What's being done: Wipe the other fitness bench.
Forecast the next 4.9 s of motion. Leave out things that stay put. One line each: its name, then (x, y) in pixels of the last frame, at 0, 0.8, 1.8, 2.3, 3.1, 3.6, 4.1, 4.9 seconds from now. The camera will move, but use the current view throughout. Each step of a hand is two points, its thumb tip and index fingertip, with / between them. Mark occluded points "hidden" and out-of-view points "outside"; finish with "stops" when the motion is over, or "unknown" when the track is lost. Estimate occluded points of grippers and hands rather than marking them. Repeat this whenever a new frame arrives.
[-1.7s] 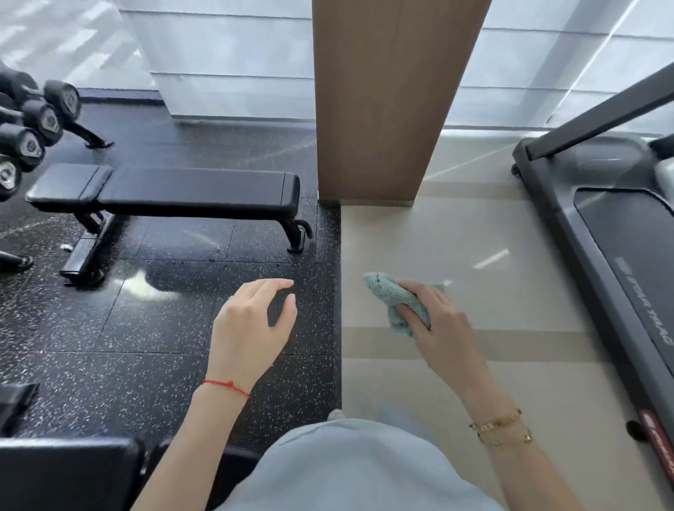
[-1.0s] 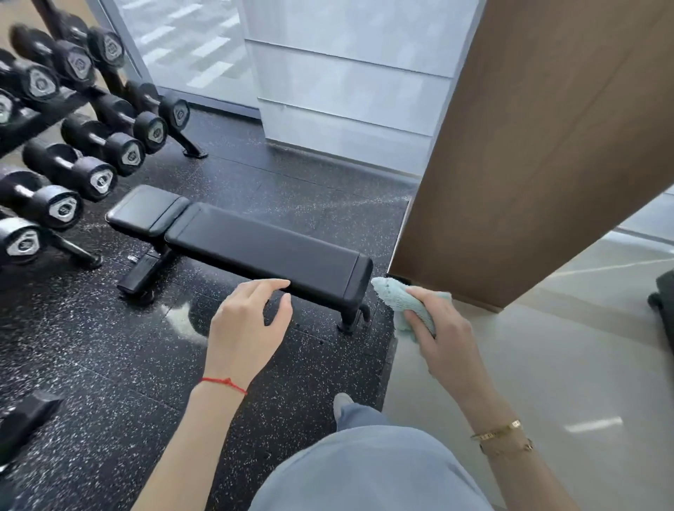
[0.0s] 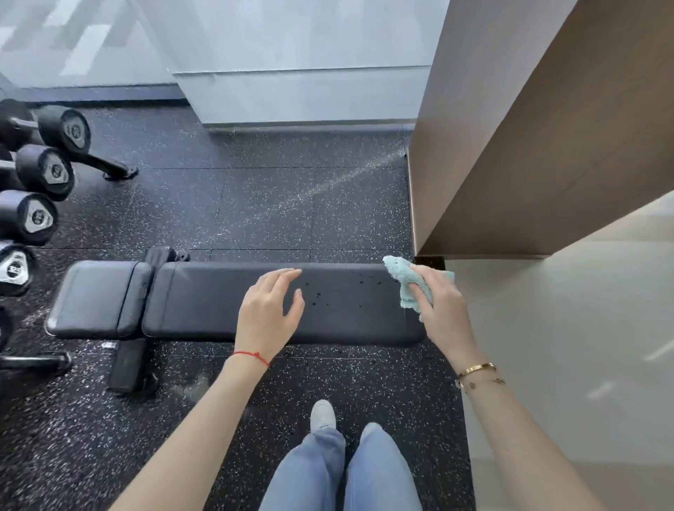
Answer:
light blue-green cleaning cloth: (415, 281) (366, 297) (353, 321) (343, 304) (373, 299) (400, 298) (396, 321) (404, 291)
left hand: (295, 291)/(296, 273) (306, 312)/(305, 301) (303, 314)/(304, 302) (303, 313)/(305, 302) (305, 314)/(304, 302) (313, 316)/(306, 302) (313, 317)/(306, 303) (334, 317)/(331, 303)
right hand: (412, 282)/(407, 265) (355, 299)/(356, 284) (347, 326)/(341, 313) (332, 309)/(327, 295) (363, 301)/(361, 286) (390, 298)/(391, 283) (387, 323)/(385, 308) (395, 293)/(398, 277)

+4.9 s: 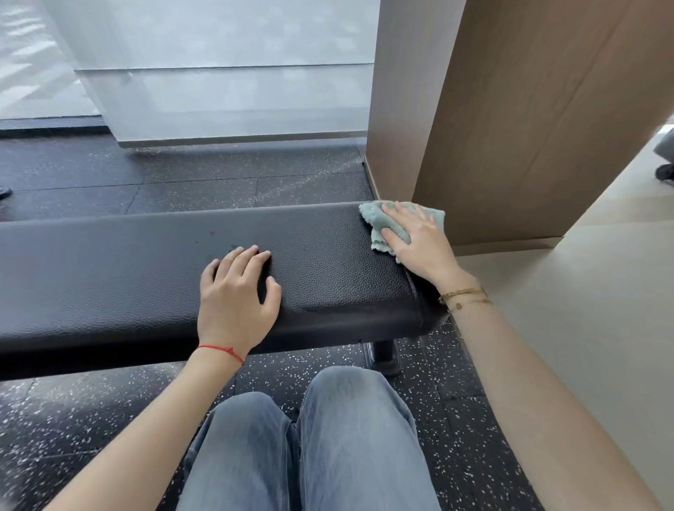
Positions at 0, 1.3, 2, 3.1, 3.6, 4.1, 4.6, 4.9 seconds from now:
light blue-green cleaning cloth: (400, 225) (312, 276) (309, 251) (328, 245) (361, 251) (383, 247) (339, 245) (308, 277)
left hand: (267, 278)/(262, 258) (182, 286)/(174, 265) (181, 284)/(175, 266) (179, 286)/(175, 267) (182, 287)/(175, 267) stops
right hand: (383, 229)/(384, 204) (289, 289)/(279, 258) (302, 261)/(287, 235) (307, 251)/(302, 225) (338, 255)/(336, 229) (361, 248)/(361, 225) (321, 248)/(315, 223) (285, 292)/(273, 260)

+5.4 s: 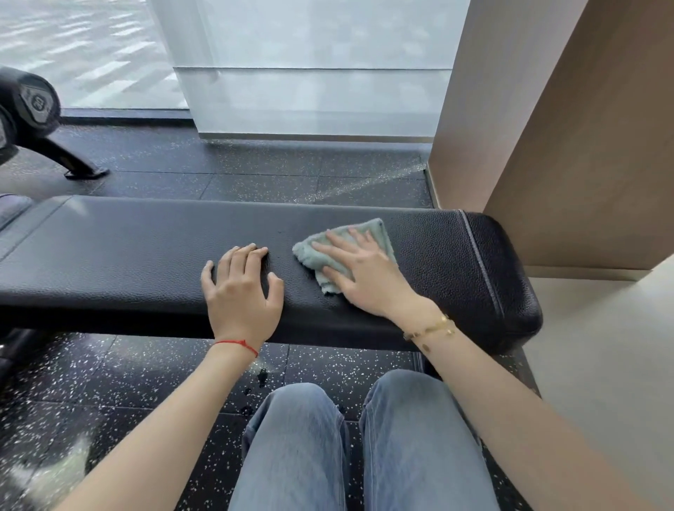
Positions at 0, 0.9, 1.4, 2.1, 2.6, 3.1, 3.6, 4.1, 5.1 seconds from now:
light blue-green cleaning cloth: (345, 253) (433, 231) (446, 248) (357, 222) (325, 256) (258, 241) (286, 224) (326, 251) (253, 264)
left hand: (269, 273)/(261, 256) (269, 273)/(262, 256) (270, 274)/(261, 257) (268, 272)/(261, 253) (259, 266)/(244, 236) (165, 263)/(171, 241) (175, 254)/(181, 232) stops
right hand: (325, 263)/(316, 236) (408, 231)/(407, 208) (425, 250)/(420, 225) (339, 229)/(330, 207) (312, 273)/(293, 247) (239, 251)/(228, 228) (261, 226)/(265, 204) (305, 250)/(312, 226) (236, 274)/(230, 244)

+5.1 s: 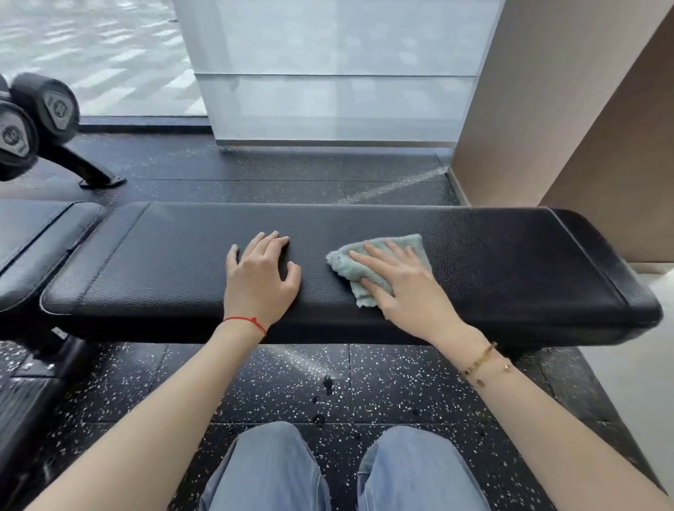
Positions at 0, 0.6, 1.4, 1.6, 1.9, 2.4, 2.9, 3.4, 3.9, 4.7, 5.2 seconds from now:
light blue-green cleaning cloth: (380, 267) (355, 248) (401, 248) (363, 250) (432, 268) (399, 269) (395, 230) (437, 226) (435, 254) (399, 232) (349, 272)
right hand: (363, 277)/(352, 247) (336, 258)/(326, 234) (376, 249)/(372, 223) (337, 256)/(333, 228) (415, 274)/(408, 243) (379, 281)/(369, 251) (371, 235)/(366, 211) (413, 226)/(411, 205) (424, 263)/(410, 236) (379, 235)/(370, 213) (335, 283)/(320, 256)

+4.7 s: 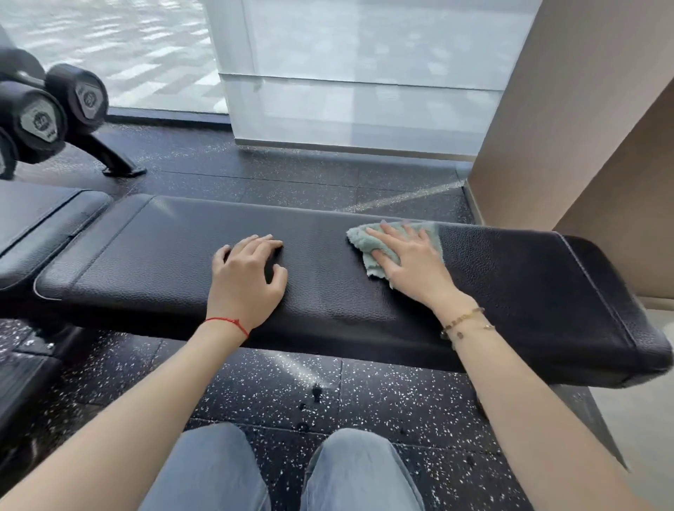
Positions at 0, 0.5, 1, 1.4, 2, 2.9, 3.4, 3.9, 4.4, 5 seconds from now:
light blue-green cleaning cloth: (395, 247) (336, 284) (252, 258) (285, 230) (289, 264) (264, 216) (297, 231) (321, 242) (261, 262) (235, 251)
left hand: (277, 265)/(280, 246) (269, 263)/(274, 253) (178, 254)/(187, 236) (179, 258)/(188, 237) (177, 260)/(186, 238) (180, 258)/(186, 238) (178, 259)/(186, 236) (178, 258)/(187, 237) (144, 259)/(157, 243) (116, 258)/(132, 237)
right hand: (373, 248)/(367, 224) (321, 294)/(308, 264) (228, 266)/(223, 239) (261, 227)/(268, 206) (272, 267)/(273, 240) (238, 214)/(244, 195) (271, 228)/(278, 207) (297, 240)/(302, 216) (243, 267)/(240, 239) (220, 258)/(214, 232)

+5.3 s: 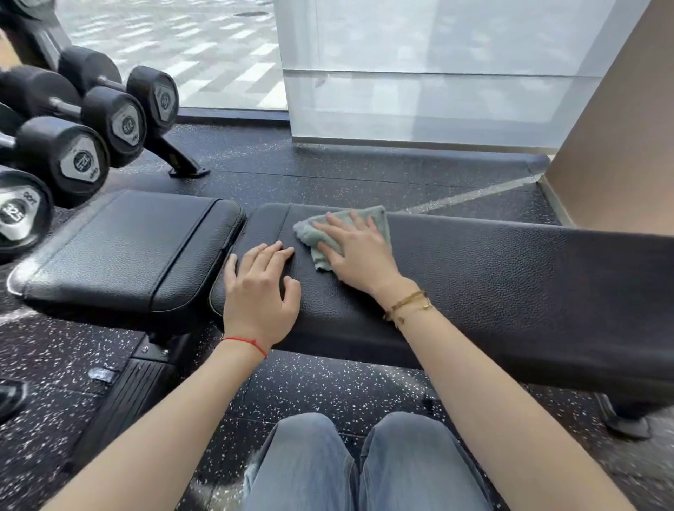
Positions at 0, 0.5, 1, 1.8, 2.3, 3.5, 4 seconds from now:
light blue-green cleaning cloth: (343, 235) (374, 228) (414, 248) (385, 260) (424, 230) (358, 242) (310, 203)
left hand: (288, 278)/(289, 254) (288, 274)/(289, 254) (290, 274)/(289, 254) (291, 275)/(288, 254) (293, 274)/(289, 255) (292, 273)/(292, 251) (183, 258)/(187, 231)
right hand: (319, 241)/(315, 220) (348, 229)/(345, 207) (385, 248)/(384, 222) (360, 268)/(350, 241) (398, 230)/(397, 208) (340, 251)/(326, 228) (285, 200)/(288, 192)

